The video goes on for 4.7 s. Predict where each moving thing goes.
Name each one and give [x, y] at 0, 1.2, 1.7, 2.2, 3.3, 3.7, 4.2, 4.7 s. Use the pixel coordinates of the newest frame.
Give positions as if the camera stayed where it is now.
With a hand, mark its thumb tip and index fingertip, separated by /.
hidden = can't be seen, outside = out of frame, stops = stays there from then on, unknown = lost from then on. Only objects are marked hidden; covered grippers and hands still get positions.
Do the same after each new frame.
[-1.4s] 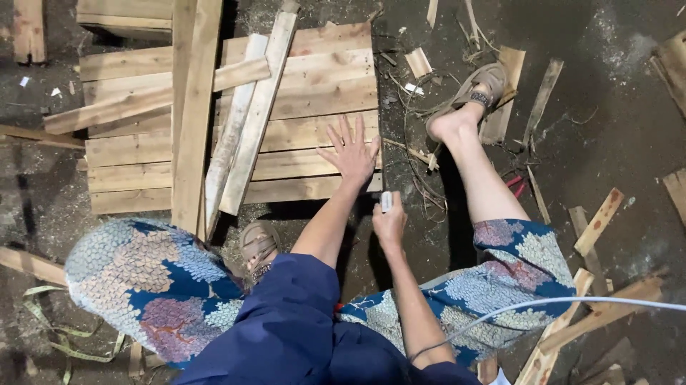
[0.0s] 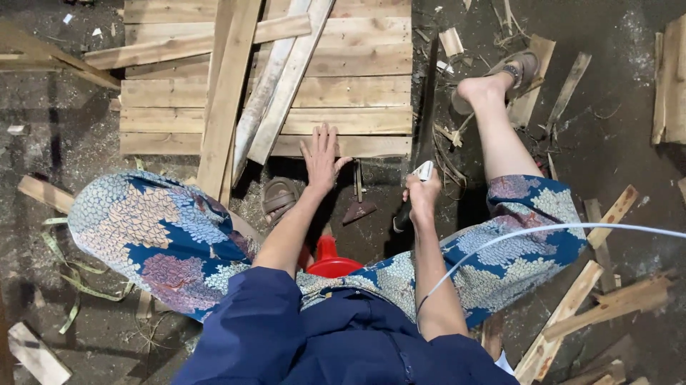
hand saw with white and black handle: [427, 134] [424, 135] [429, 136] [431, 140] [432, 140] [429, 137] [415, 153] [428, 109]
long tan wooden board: [277, 145] [276, 142] [275, 138] [276, 138] [289, 132] [289, 132] [289, 132] [280, 132]
left hand: [350, 160]/[334, 128] [341, 150]/[334, 162] [342, 147]/[336, 157] [341, 148]/[336, 156] [312, 152]/[309, 160] [292, 141]/[285, 149] [305, 140]/[286, 125] [309, 138]/[307, 152]
right hand: [410, 179]/[416, 173] [407, 179]/[414, 173] [411, 181]/[418, 176] [413, 181]/[420, 178] [412, 184]/[427, 172] [406, 194]/[425, 173] [403, 192]/[416, 173] [418, 132]/[425, 122]

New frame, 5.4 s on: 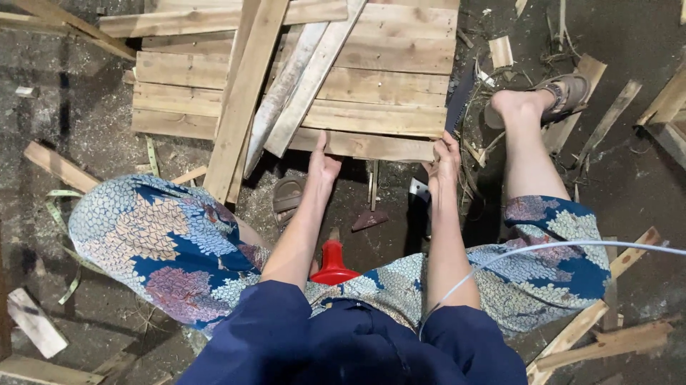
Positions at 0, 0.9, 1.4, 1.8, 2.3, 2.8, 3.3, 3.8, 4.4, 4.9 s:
hand saw with white and black handle: [452, 120] [452, 120] [438, 152] [437, 152] [446, 145] [448, 147] [444, 146] [447, 144] [453, 148] [463, 94]
pale whitish wooden slat: [318, 64] [318, 64] [318, 64] [318, 64] [318, 64] [327, 54] [319, 55] [320, 52] [340, 69] [340, 69]
long tan wooden board: [297, 139] [302, 145] [308, 148] [310, 142] [301, 142] stops
left hand: [324, 129]/[328, 132] [329, 138]/[328, 144] [329, 135]/[323, 149] [323, 142]/[310, 156] [312, 146]/[295, 140] [302, 128]/[285, 110] [292, 120]/[277, 106] [280, 107]/[274, 103] [375, 151]/[368, 121] [371, 159]/[366, 125]
right hand: [436, 140]/[443, 130] [434, 140]/[448, 121] [415, 197]/[426, 201] [410, 206]/[432, 196] [421, 207]/[450, 184] [428, 188]/[444, 180] [430, 185]/[440, 178] [432, 183]/[438, 177] [442, 178]/[449, 170] [435, 155]/[449, 147]

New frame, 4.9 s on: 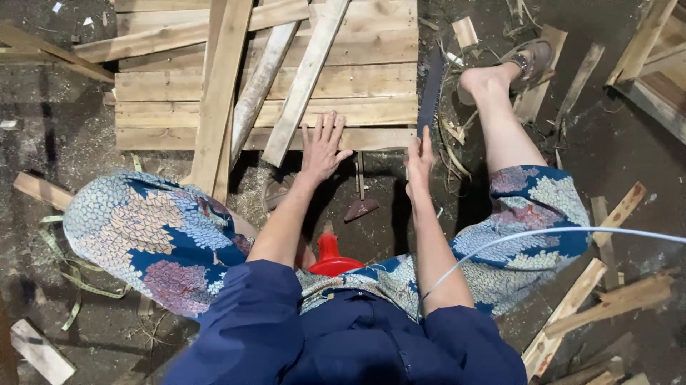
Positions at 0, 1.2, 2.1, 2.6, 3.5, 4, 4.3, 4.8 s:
pale whitish wooden slat: [309, 70] [309, 70] [309, 70] [309, 70] [309, 70] [310, 49] [303, 51] [290, 48]
long tan wooden board: [259, 138] [259, 138] [258, 116] [260, 104] [273, 137] stops
left hand: [353, 152]/[343, 119] [352, 153]/[346, 116] [349, 153]/[344, 119] [352, 152]/[346, 117] [352, 152]/[343, 114] [293, 126]/[271, 115] [281, 116]/[287, 123] [281, 124]/[270, 118]
right hand: [414, 139]/[428, 130] [426, 139]/[433, 133] [420, 96]/[421, 85] [423, 90]/[425, 81] [425, 116]/[431, 111] [436, 131]/[437, 125] stops

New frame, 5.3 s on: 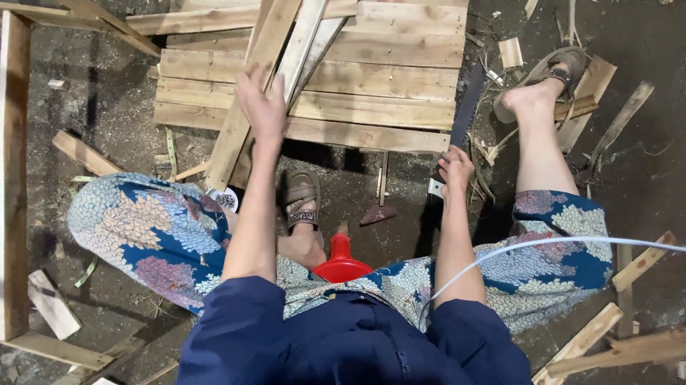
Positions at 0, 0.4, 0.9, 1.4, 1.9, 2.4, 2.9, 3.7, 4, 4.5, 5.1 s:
reddish-brown sandpaper piece: [377, 214] [377, 214] [377, 214] [377, 214] [377, 214] [376, 202] [392, 114] [374, 130] [354, 119] [376, 134] [352, 129]
left hand: [281, 76]/[270, 63] [17, 94]/outside [62, 204]/[58, 191] [74, 157]/[65, 143] [24, 194]/[20, 178] [259, 138]/[266, 130] [394, 137]/[382, 119] [368, 145]/[364, 136] [352, 139]/[351, 129] [376, 154]/[380, 134] [356, 145]/[357, 126]
right hand: [454, 150]/[451, 145] [450, 154]/[451, 144] [464, 161]/[460, 153] [465, 156]/[462, 151] [423, 183]/[418, 179] [380, 197]/[382, 194] [400, 128]/[399, 123] [423, 136]/[420, 130] [425, 135]/[421, 130] [425, 133]/[420, 128] [437, 131]/[433, 124]

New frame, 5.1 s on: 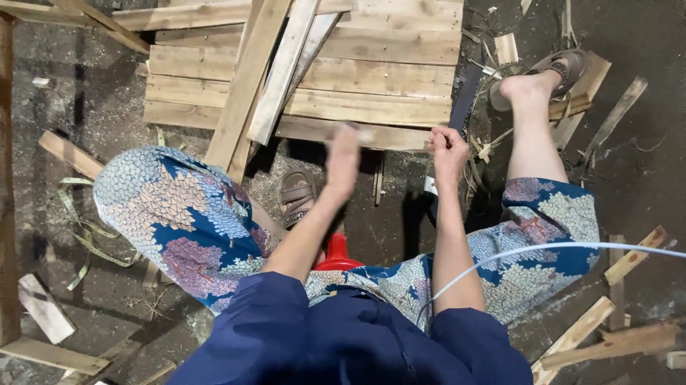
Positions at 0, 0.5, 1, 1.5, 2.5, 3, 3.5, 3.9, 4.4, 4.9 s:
reddish-brown sandpaper piece: [352, 134] [313, 122] [320, 121] [391, 140] [375, 132] [414, 108] [417, 115] [415, 131] [390, 135] [441, 132]
left hand: [355, 148]/[355, 129] [316, 117]/[324, 109] [325, 136]/[321, 117] [388, 154]/[396, 140] [388, 111]/[383, 121] [400, 126]/[405, 97] [398, 119]/[394, 104] [403, 124]/[401, 110] [343, 151]/[343, 116] [343, 155]/[349, 118]
right hand: [437, 136]/[434, 129] [435, 137]/[431, 131] [441, 139]/[437, 133] [436, 137]/[434, 132] [436, 138]/[434, 132] [429, 119]/[425, 104] [427, 119]/[439, 111] [426, 130]/[425, 110] [387, 152]/[375, 137] [431, 148]/[431, 119]

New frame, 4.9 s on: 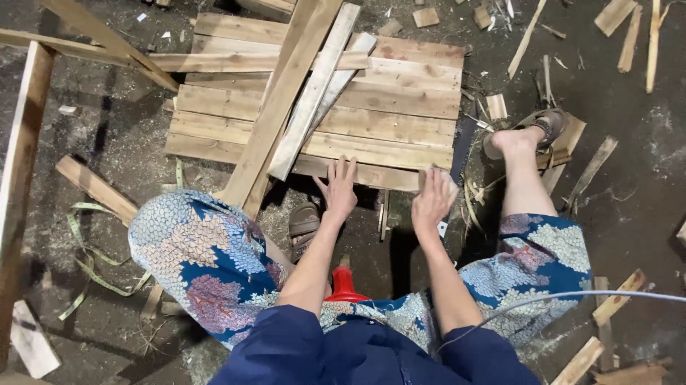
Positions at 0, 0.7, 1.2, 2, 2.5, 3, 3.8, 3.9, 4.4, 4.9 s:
reddish-brown sandpaper piece: [437, 180] [421, 152] [371, 159] [412, 159] [421, 162] [378, 155] [417, 158] [418, 159] [374, 175] [414, 180]
right hand: [427, 193]/[428, 168] [406, 177]/[417, 144] [359, 174]/[358, 156] [397, 172]/[400, 157] [408, 172]/[414, 153] [363, 167]/[364, 150] [405, 171]/[399, 156] [404, 172]/[407, 155] [366, 190]/[359, 174] [407, 192]/[412, 175]

